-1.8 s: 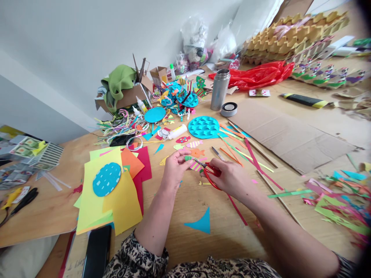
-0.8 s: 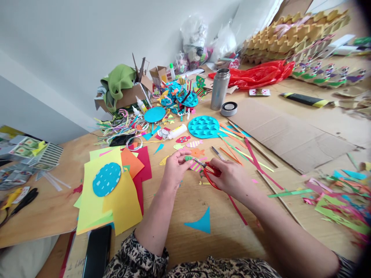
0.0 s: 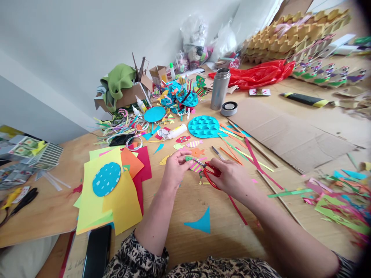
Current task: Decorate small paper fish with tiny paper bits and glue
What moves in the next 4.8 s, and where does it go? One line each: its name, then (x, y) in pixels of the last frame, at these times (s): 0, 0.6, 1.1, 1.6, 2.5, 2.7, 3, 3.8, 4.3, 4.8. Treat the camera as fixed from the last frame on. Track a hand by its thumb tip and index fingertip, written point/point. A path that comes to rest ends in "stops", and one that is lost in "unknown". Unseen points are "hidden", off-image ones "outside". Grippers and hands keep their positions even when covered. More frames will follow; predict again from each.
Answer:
red-handled scissors: (208, 169) (207, 169) (212, 164) (214, 163) (215, 164) (214, 164) (213, 166) (216, 163) stops
left hand: (195, 162)/(192, 154) (196, 161)/(192, 153) (196, 160)/(190, 153) (198, 162)/(191, 153) (203, 160)/(195, 155) (205, 163)/(199, 158) (205, 164)/(198, 157) (199, 156)/(196, 159) (198, 157)/(195, 160) (206, 162)/(203, 162)
right hand: (208, 170)/(210, 172) (208, 169)/(210, 172) (205, 164)/(217, 169) (203, 166)/(211, 163) (205, 166)/(212, 162) (204, 169)/(211, 164) (203, 172)/(210, 165) (205, 167)/(212, 159) stops

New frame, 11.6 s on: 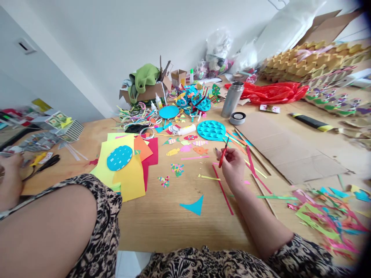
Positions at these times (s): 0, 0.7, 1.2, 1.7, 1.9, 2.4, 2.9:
red-handled scissors: (223, 154) (213, 159) (234, 180) (233, 184) stops
right hand: (217, 151)/(222, 152) (210, 157)/(215, 158) (239, 180)/(241, 184) (241, 186)/(243, 192) (238, 185)/(243, 191) (216, 154)/(218, 156) (207, 150)/(208, 149)

